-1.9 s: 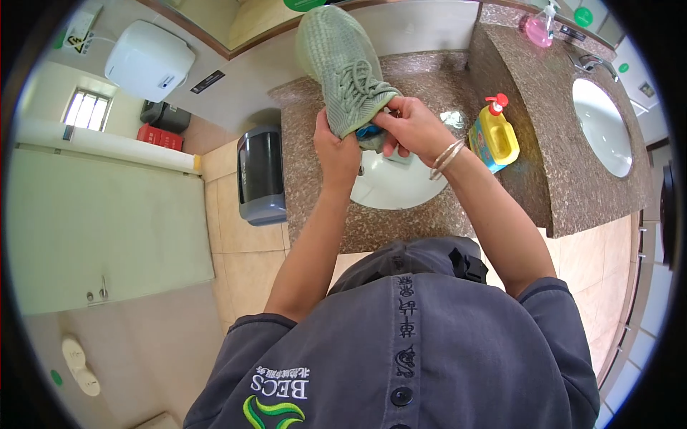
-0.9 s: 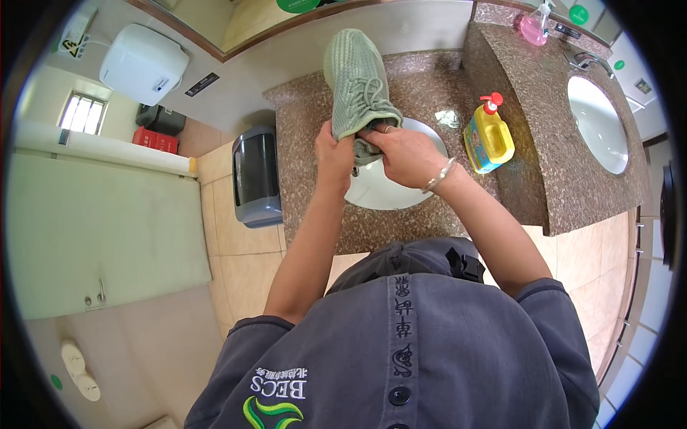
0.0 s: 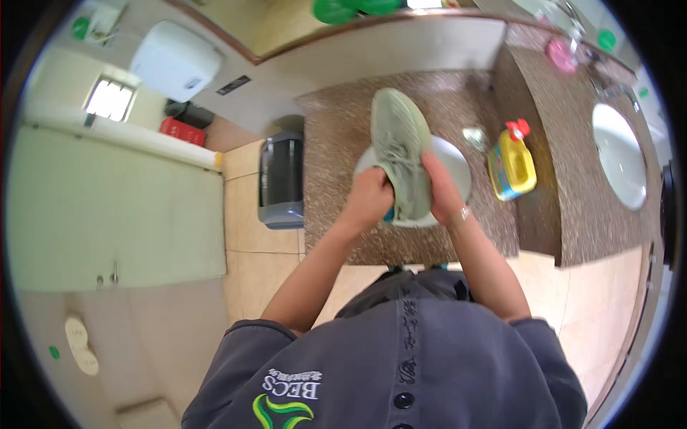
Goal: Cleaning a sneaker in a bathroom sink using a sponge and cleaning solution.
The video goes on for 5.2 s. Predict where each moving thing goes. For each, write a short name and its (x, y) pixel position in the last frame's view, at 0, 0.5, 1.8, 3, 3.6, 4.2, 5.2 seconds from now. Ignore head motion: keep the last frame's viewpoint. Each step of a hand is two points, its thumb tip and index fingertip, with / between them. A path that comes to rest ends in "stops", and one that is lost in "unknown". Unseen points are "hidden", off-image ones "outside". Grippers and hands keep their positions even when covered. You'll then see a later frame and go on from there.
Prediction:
pale green knit sneaker: (401, 150) (413, 141) (433, 117) (440, 143) (451, 118) (443, 131) (405, 184)
blue and gray insole: (389, 214) hidden hidden (446, 178) (434, 165) (429, 178) (397, 191)
left hand: (396, 184)/(398, 178) (411, 181)/(407, 161) (446, 160)/(445, 145) (454, 219)/(457, 188) (436, 174)/(428, 162) (430, 180)/(429, 175) (400, 200)/(394, 202)
right hand: (426, 153)/(410, 150) (434, 145)/(419, 139) (470, 113)/(432, 116) (474, 137)/(432, 136) (493, 123)/(453, 114) (484, 135)/(445, 127) (421, 176)/(400, 182)

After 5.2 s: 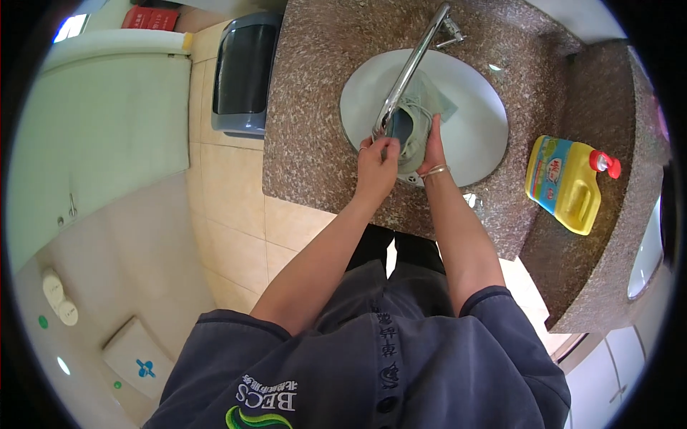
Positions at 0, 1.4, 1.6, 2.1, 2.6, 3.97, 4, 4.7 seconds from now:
pale green knit sneaker: (414, 120) (407, 119) (402, 118) (409, 134) (431, 154) (375, 104) (375, 103) (444, 130)
left hand: (402, 145)/(392, 142) (415, 147)/(410, 139) (413, 147)/(408, 139) (378, 146)/(386, 141) (401, 160)/(403, 127) (350, 93)/(355, 97) (347, 92)/(355, 99) (440, 114)/(428, 114)
right hand: (439, 114)/(406, 110) (451, 66)/(450, 38) (442, 75)/(458, 50) (418, 128)/(410, 127) (456, 157)/(447, 155) (379, 106)/(375, 108) (377, 105)/(377, 107) (450, 176)/(442, 144)

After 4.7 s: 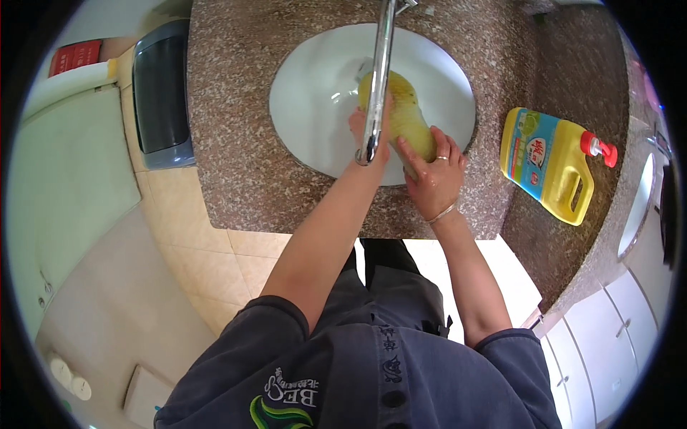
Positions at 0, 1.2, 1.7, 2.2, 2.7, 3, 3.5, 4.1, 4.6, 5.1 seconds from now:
pale green knit sneaker: (401, 116) (359, 98) (356, 112) (356, 113) (368, 112) (383, 130) (372, 131) (368, 137) (369, 106) (369, 130)
pale blue scrubbing brush: hidden (354, 107) (375, 78) (362, 85) (427, 95) (421, 88) (400, 122) hidden hidden (412, 98)
left hand: (393, 97)/(378, 97) (361, 168)/(339, 111) (366, 164)/(337, 118) (356, 166)/(339, 112) (365, 135)/(344, 96) (373, 154)/(364, 110) (365, 154)/(357, 118) (365, 139)/(357, 115) (374, 135)/(351, 93) (370, 88)/(366, 110)
right hand: (416, 168)/(402, 137) (349, 126)/(349, 103) (370, 95)/(370, 74) (372, 99)/(366, 74) (411, 100)/(422, 80) (415, 100)/(416, 79) (405, 134)/(405, 116) (371, 115)/(382, 96) (393, 103)/(406, 80) (392, 103)/(414, 101)

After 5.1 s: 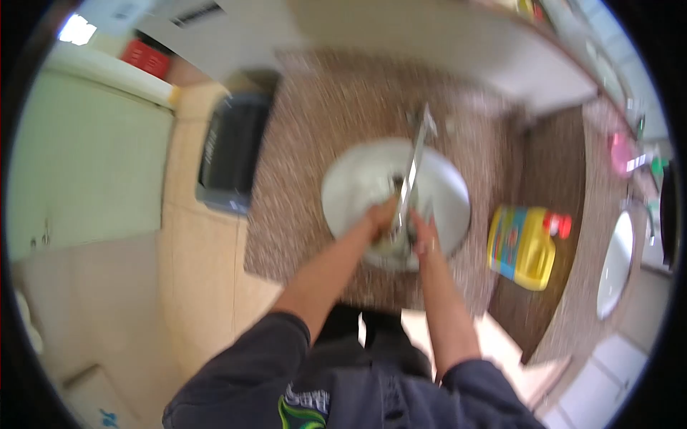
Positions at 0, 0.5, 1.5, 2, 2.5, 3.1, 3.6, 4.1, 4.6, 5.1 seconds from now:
pale green knit sneaker: (391, 231) (378, 212) (380, 230) (369, 214) (407, 247) (396, 227) (362, 220) (380, 226) (409, 242) (455, 240)
pale blue scrubbing brush: (425, 210) (419, 189) (397, 186) stops
chrome faucet handle: (432, 148) (432, 148) (432, 148) (432, 148) (432, 148) (432, 148) (437, 130) (440, 146) stops
left hand: (397, 199)/(390, 215) (381, 200)/(384, 209) (367, 221)/(392, 228) (359, 199)/(378, 206) (393, 219)/(407, 220) (375, 211)/(387, 206) (351, 219)/(343, 210) (359, 217)/(358, 214) (396, 237)/(391, 231) (440, 236)/(461, 216)
right hand: (411, 211)/(426, 212) (412, 192)/(415, 189) (407, 222)/(410, 216) (383, 216)/(397, 204) (408, 253)/(408, 249) (425, 253)/(430, 253) (429, 142)/(436, 130) (430, 166)/(420, 162) (427, 189)/(419, 196) (481, 229)/(494, 196)

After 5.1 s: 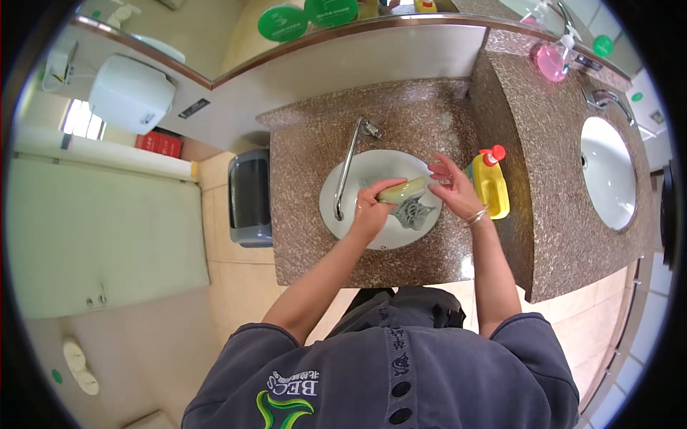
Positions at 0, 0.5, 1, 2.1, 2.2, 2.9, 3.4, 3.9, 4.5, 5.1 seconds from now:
pale green knit sneaker: (406, 201) (362, 178) (358, 146) (406, 175) (407, 177) (388, 200) (381, 197) (388, 182) (646, 155) (648, 157)
left hand: (392, 202)/(403, 180) (326, 143)/(349, 145) (323, 166)/(332, 160) (378, 229)/(382, 216) (373, 225)/(379, 214) (365, 201)/(370, 203) (374, 164)/(380, 170) (382, 144)/(389, 145) unknown
right hand: (432, 185)/(438, 155) (401, 213)/(381, 126) (380, 177)/(374, 111) (421, 142)/(411, 152) (424, 143)/(415, 153) (420, 171)/(393, 179) (436, 199)/(429, 202) (385, 219)/(384, 220) (585, 267)/(571, 257) (632, 270)/(634, 247)

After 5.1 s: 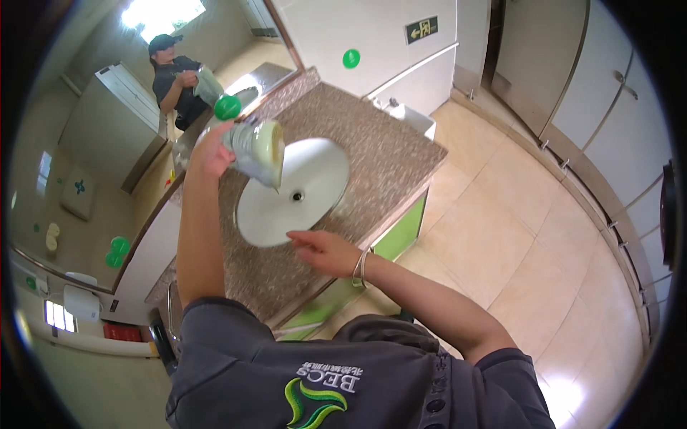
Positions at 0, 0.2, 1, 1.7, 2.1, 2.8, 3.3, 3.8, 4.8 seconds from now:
pale green knit sneaker: (257, 152) (274, 145) (398, 78) (401, 140) (395, 150) (386, 158) (388, 157) (388, 157) hidden
left hand: (232, 122)/(238, 120) (256, 104)/(258, 105) (397, 55)/(391, 59) (403, 147)/(402, 149) (392, 156)/(391, 158) (401, 167)/(399, 168) (434, 149)/(428, 150) (480, 229)/(482, 234) (426, 379)/(427, 376)
right hand: (299, 252)/(288, 233) (320, 214)/(306, 195) (450, 108)/(440, 113) (459, 106)/(456, 111) (463, 114)/(460, 119) (452, 114)/(449, 119) (444, 108)/(443, 114) (465, 123)/(467, 128) (346, 265)/(349, 273)

